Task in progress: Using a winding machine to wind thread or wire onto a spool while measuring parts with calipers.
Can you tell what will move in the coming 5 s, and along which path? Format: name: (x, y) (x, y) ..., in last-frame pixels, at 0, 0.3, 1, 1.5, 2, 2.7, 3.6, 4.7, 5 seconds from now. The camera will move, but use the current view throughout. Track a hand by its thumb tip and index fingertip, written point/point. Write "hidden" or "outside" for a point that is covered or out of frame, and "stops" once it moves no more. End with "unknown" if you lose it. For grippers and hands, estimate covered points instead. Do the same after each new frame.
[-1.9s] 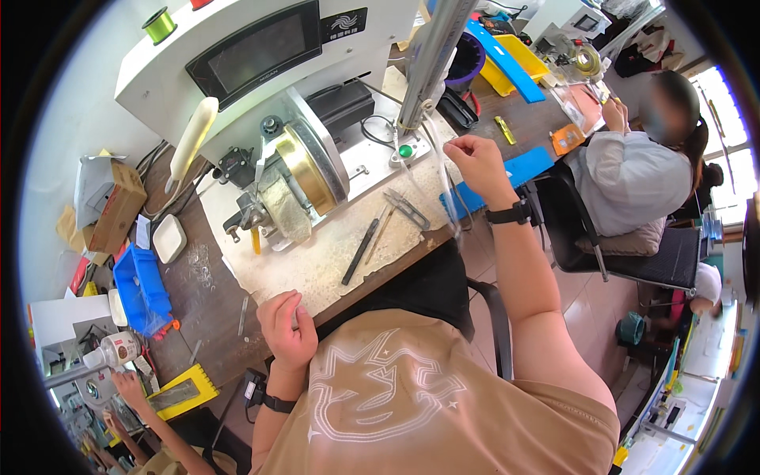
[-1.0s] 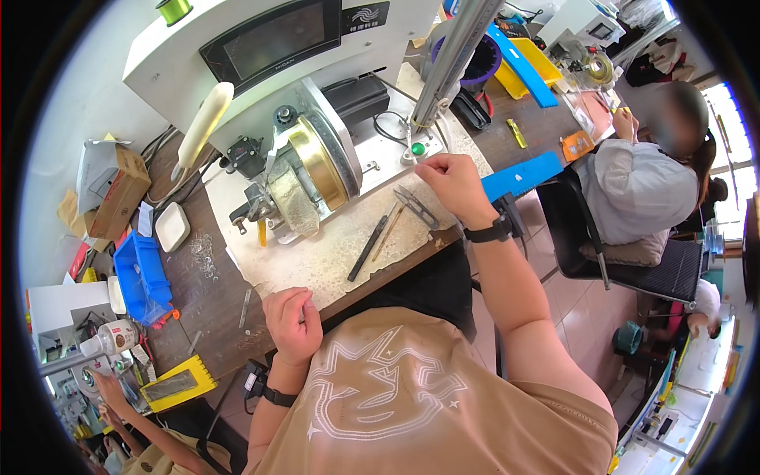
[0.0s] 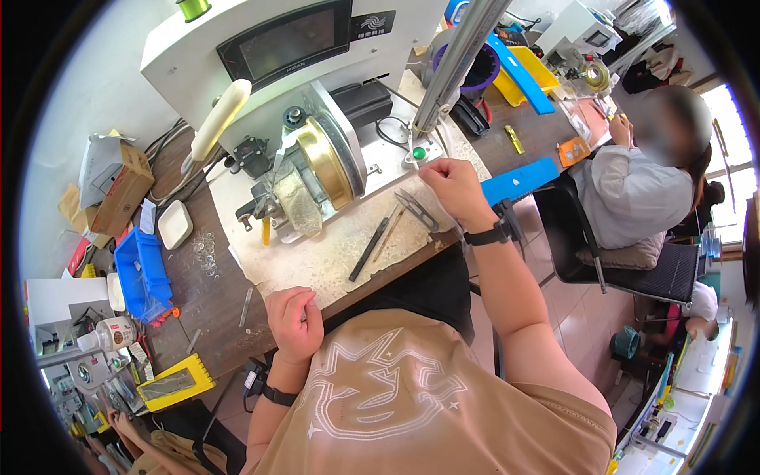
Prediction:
thin wire strand: (418, 172) (414, 171) (437, 163) hidden hidden (415, 266) (417, 267) (400, 251) (405, 253)
left hand: (309, 299)/(311, 296) (309, 299)/(312, 295) (308, 299)/(312, 295) (308, 302)/(311, 298) (355, 287)/(354, 272) (386, 292)/(386, 279) (383, 287)/(384, 288) (361, 273)/(362, 277) (362, 273)/(365, 276)
right hand: (420, 172)/(422, 177) (415, 172)/(418, 177) (439, 161)/(434, 167) (631, 272)/(627, 277) (573, 241)/(567, 256) (472, 221)/(457, 231) (485, 221)/(472, 232) (488, 191)/(479, 203) (483, 203)/(473, 211)

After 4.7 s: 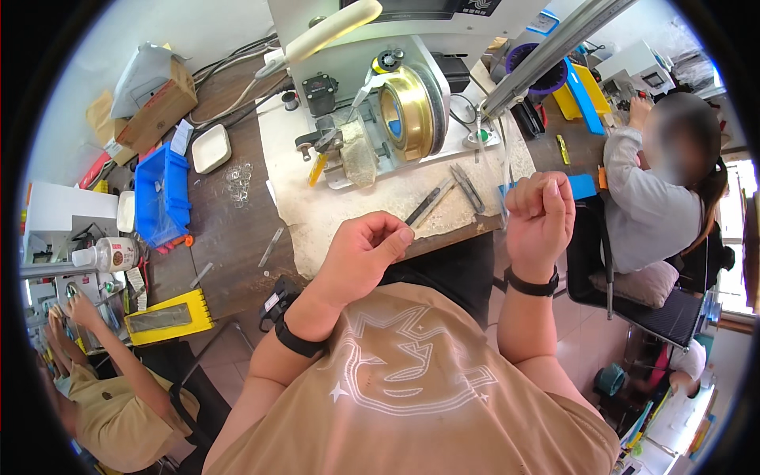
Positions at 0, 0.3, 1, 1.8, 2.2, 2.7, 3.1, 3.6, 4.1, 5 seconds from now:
thin wire strand: (457, 218) (462, 221) (453, 214) (441, 197) (446, 204) (460, 211) (465, 214) (405, 234) (412, 244) (410, 239)
left hand: (410, 233)/(408, 238) (410, 234)/(410, 238) (405, 231)/(404, 238) (392, 214)/(393, 219) (391, 213)/(392, 220) (379, 213)/(385, 224) (376, 216)/(381, 228) (387, 227)/(391, 237) (409, 238)/(409, 248) (404, 236)/(404, 246)
right hand: (552, 181)/(542, 191) (547, 190)/(534, 196) (526, 186)/(515, 191) (500, 173)/(491, 180) (524, 174)/(512, 179) (581, 178)/(572, 186) (592, 186)/(584, 191) (624, 209)/(631, 207) (424, 255)/(428, 220) (418, 242)/(418, 241)

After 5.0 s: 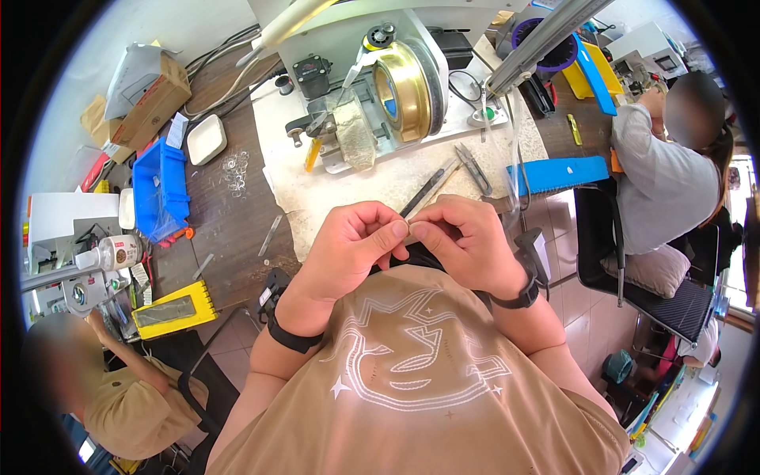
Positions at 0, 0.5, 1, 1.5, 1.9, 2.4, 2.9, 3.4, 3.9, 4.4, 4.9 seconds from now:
thin wire strand: (410, 226) (413, 224) (418, 219) (416, 217) (418, 212) (429, 203) (428, 205) (420, 205) (440, 189) (440, 141) (397, 134)
left hand: (403, 223)/(404, 232) (405, 220)/(405, 228) (406, 215)/(408, 224) (403, 213)/(404, 221) (400, 210)/(402, 220) (397, 205)/(400, 216) (394, 204)/(398, 216) (388, 207)/(392, 220) (382, 206)/(386, 219) (361, 180)/(364, 188) (383, 144)/(390, 140)
right hand: (419, 229)/(419, 227) (424, 227)/(426, 226) (432, 221)/(435, 220) (430, 215)/(434, 214) (436, 206)/(439, 207) (455, 195)/(457, 195) (455, 198)/(457, 199) (447, 195)/(450, 197) (492, 168)/(488, 169) (514, 101)/(507, 107) (435, 97)/(430, 102)

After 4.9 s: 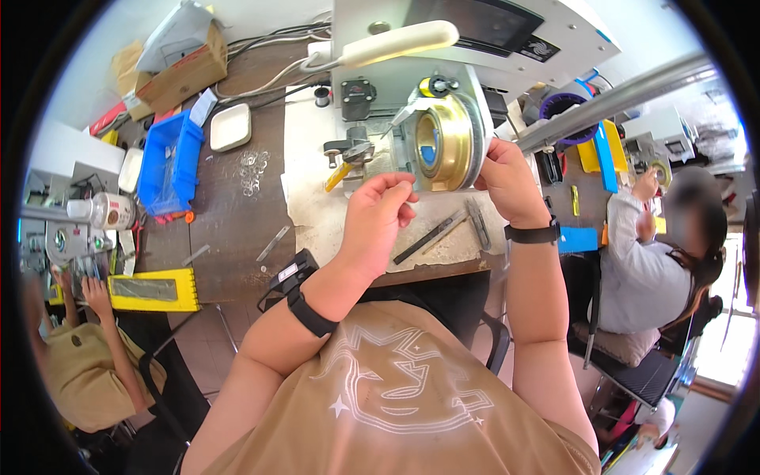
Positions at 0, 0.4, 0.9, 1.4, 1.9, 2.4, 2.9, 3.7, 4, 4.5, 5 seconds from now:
thin wire strand: (420, 177) (423, 161) (432, 151) (444, 152) (430, 149) (426, 148) (424, 148) (415, 154) stops
left hand: (406, 183)/(413, 180) (418, 167)/(420, 150) (427, 156)/(430, 142) (402, 165)/(407, 168) (244, 153)/(249, 157) (249, 153)/(247, 159) (248, 157)/(247, 166) (258, 167)/(255, 173) (267, 170)/(265, 176) (273, 168)/(270, 174) (271, 160)/(271, 168)
right hand: (464, 151)/(458, 154) (455, 145)/(453, 144) (450, 146)/(449, 137) (461, 153)/(461, 156) (563, 152)/(560, 156) (552, 146)/(551, 152) (552, 146)/(550, 152) (532, 152)/(530, 160) (525, 151)/(519, 161) (522, 148)/(517, 163) (532, 154)/(525, 168)

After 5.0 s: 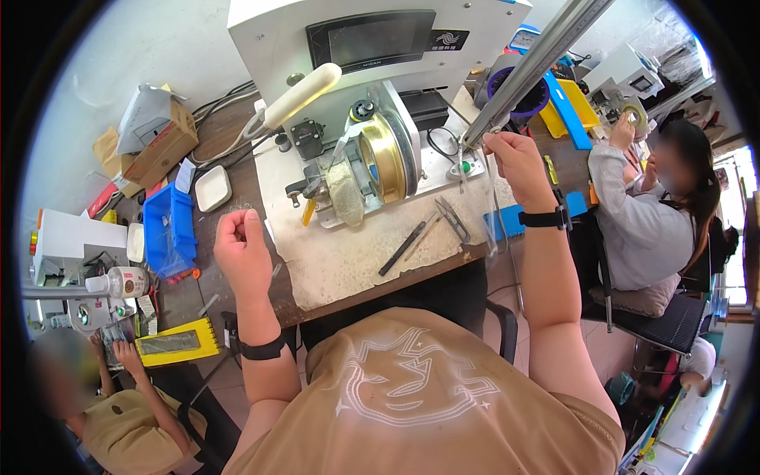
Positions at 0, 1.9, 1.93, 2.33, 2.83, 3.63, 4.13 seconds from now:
thin wire strand: (369, 176) (377, 178) (377, 178) (380, 188) (389, 192) (381, 188) (372, 181)
left hand: (250, 211)/(252, 218) (249, 217)/(252, 223) (249, 218)/(253, 224) (274, 227)/(276, 235) (293, 237)/(292, 244) (267, 214)/(271, 217) (256, 206)/(253, 207)
right hand: (485, 139)/(482, 154) (501, 143)/(493, 150) (501, 143)/(493, 150) (490, 152)/(484, 156) (490, 147)/(487, 156) (509, 155)/(505, 160) unknown

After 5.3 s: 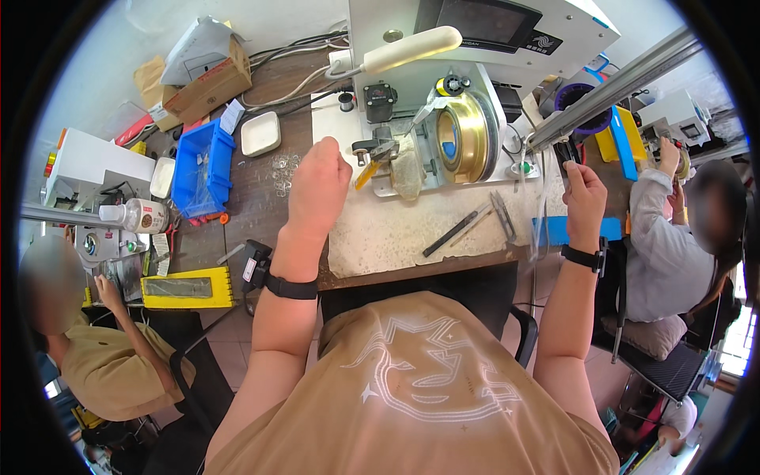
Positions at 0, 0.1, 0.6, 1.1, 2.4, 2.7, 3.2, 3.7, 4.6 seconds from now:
thin wire strand: (449, 152) (452, 153) (457, 158) (459, 165) hidden hidden hidden hidden hidden
left hand: (339, 159)/(333, 159) (348, 163)/(341, 163) (359, 164)/(350, 167) (348, 164)/(344, 170) (330, 172)/(324, 182) (322, 176)/(318, 186) (326, 179)/(321, 187) (316, 183)/(313, 190) outside
right hand: (570, 162)/(565, 167) (570, 163)/(565, 167) (567, 164)/(562, 168) (572, 170)/(567, 174) (621, 195)/(622, 192) (632, 205)/(634, 202) (631, 204)/(633, 201) (633, 206)/(635, 202) (616, 229)/(613, 219)

